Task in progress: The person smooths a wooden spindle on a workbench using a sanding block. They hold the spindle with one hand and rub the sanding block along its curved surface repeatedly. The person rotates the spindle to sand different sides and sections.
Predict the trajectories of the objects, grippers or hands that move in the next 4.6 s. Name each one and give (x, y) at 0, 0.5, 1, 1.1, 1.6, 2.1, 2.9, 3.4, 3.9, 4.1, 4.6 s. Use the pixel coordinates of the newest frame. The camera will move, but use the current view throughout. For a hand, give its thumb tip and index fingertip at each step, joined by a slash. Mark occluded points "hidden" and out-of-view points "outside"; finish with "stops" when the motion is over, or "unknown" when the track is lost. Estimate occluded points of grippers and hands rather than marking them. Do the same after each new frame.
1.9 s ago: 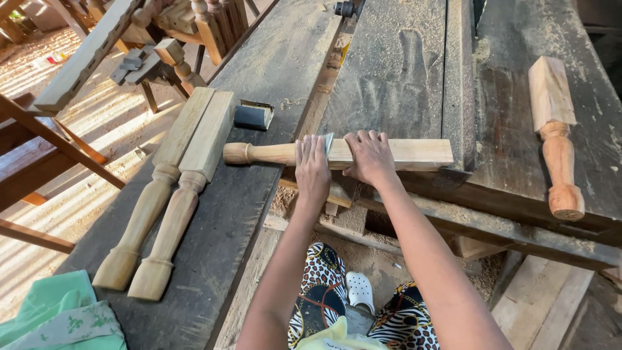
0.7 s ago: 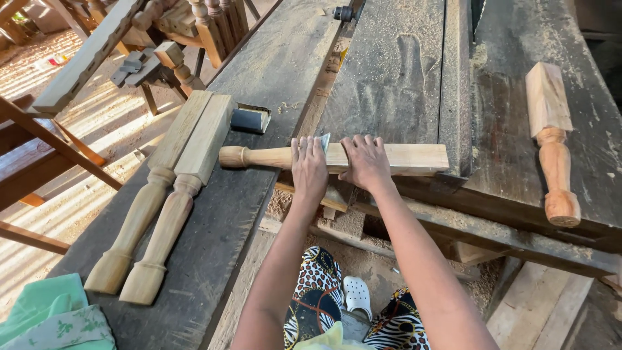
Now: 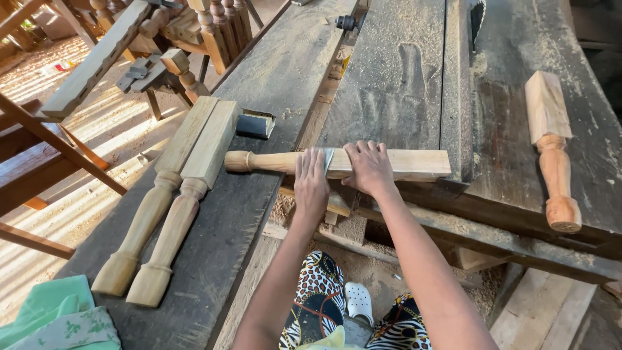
small blue-grey sanding pad: (324, 160) (321, 149) (318, 174) (317, 176) (323, 151) (322, 151) (321, 161) (321, 152) (324, 149) (321, 163) (319, 168)
left hand: (318, 171)/(318, 150) (320, 155)/(321, 145) (314, 185)/(313, 164) (314, 189)/(312, 167) (317, 161)/(317, 144) (319, 161)/(316, 144) (315, 173)/(315, 153) (318, 164)/(317, 147) (319, 161)/(320, 142) (319, 177)/(319, 155) (319, 181)/(316, 160)
right hand: (344, 187)/(348, 150) (346, 184)/(347, 148) (351, 169)/(342, 145) (352, 180)/(343, 138) (347, 178)/(338, 147) (346, 180)/(339, 148) (347, 183)/(339, 148) (345, 182)/(340, 146) (348, 180)/(343, 143) stops

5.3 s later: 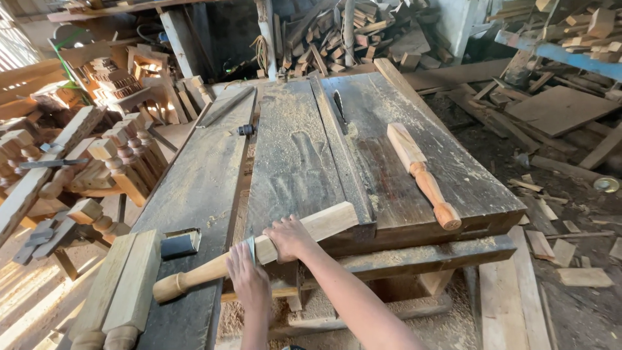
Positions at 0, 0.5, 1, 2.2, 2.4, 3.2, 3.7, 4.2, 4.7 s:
small blue-grey sanding pad: (248, 250) (251, 253) (250, 259) (251, 250) (253, 260) (258, 273) (257, 263) stops
left hand: (251, 263)/(242, 243) (252, 268)/(244, 247) (253, 272)/(245, 253) (250, 260)/(244, 244) (254, 275)/(247, 254) (263, 286)/(253, 266) (264, 274)/(250, 256) (267, 269)/(249, 253) (266, 269)/(248, 255)
right hand: (282, 259)/(266, 233) (283, 259)/(267, 233) (283, 259)/(267, 234) (284, 255)/(263, 226) (285, 267)/(265, 226) (282, 273)/(269, 234) stops

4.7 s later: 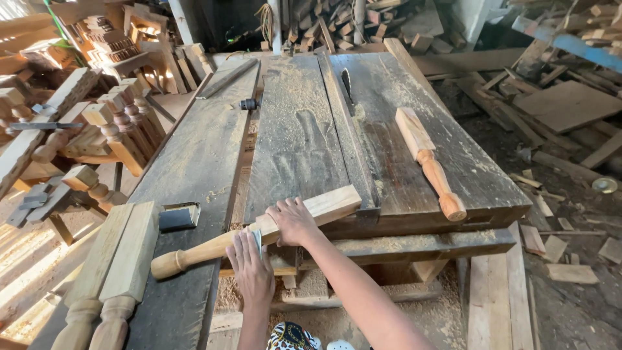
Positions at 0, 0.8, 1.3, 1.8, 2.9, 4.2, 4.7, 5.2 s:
small blue-grey sanding pad: (254, 242) (251, 223) stops
left hand: (265, 246)/(247, 232) (257, 224)/(243, 216) (253, 222)/(250, 224) (250, 221)/(250, 224) (254, 224)/(245, 217) (252, 224)/(240, 212) (254, 219)/(243, 206) (256, 224)/(244, 210)

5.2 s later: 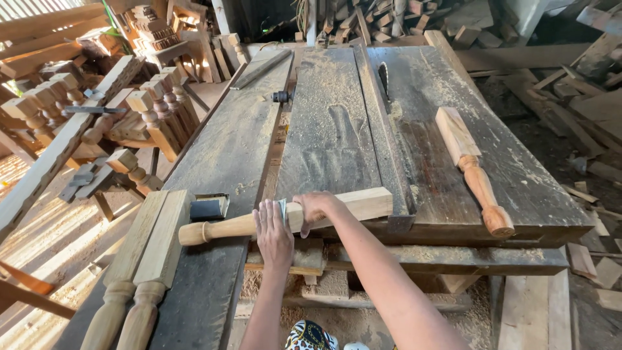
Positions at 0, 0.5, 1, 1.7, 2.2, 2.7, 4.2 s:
right hand: (305, 242)/(298, 207) (303, 241)/(299, 209) (305, 241)/(299, 205) (303, 244)/(295, 200) (306, 231)/(296, 198) (302, 235)/(292, 206) (304, 225)/(291, 204)

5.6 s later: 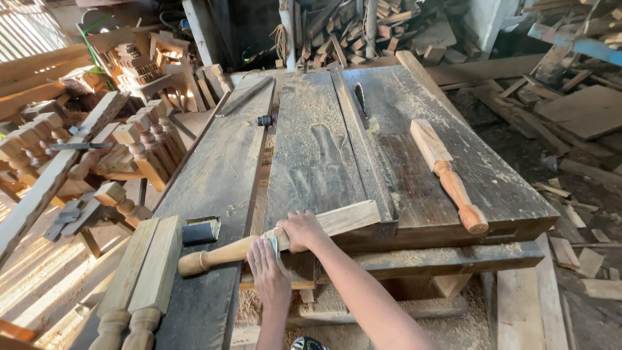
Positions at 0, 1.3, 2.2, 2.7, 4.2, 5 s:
small blue-grey sanding pad: (270, 247) (269, 233) (270, 248) (273, 247) (270, 225) (270, 226)
left hand: (275, 256)/(265, 240) (271, 239)/(263, 228) (277, 255)/(264, 240) (279, 251)/(266, 238) (274, 227)/(265, 222) (275, 228)/(263, 221)

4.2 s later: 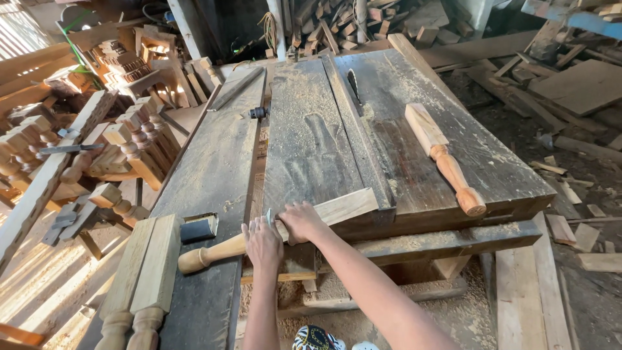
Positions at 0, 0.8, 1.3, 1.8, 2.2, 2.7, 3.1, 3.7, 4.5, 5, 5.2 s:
small blue-grey sanding pad: (267, 220) (267, 220) (267, 225) (267, 226) (271, 232) (269, 227) (269, 227) (269, 231) (275, 247) (271, 247) (270, 228)
left hand: (271, 221)/(262, 217) (272, 222)/(260, 216) (270, 231)/(258, 218) (270, 233)/(259, 221) (274, 244)/(263, 227) (274, 232)/(261, 221) (273, 235)/(260, 221) (275, 237)/(262, 225) (282, 255)/(267, 241) (277, 255)/(265, 240) (273, 234)/(262, 222)
right hand: (291, 245)/(281, 215) (292, 228)/(275, 212) (293, 226)/(271, 207) (301, 231)/(283, 211) (296, 244)/(278, 211) (294, 240)/(276, 211) (296, 236)/(277, 212) (297, 239)/(277, 214) (295, 239)/(278, 214) (299, 239)/(280, 219) (295, 235)/(277, 212)

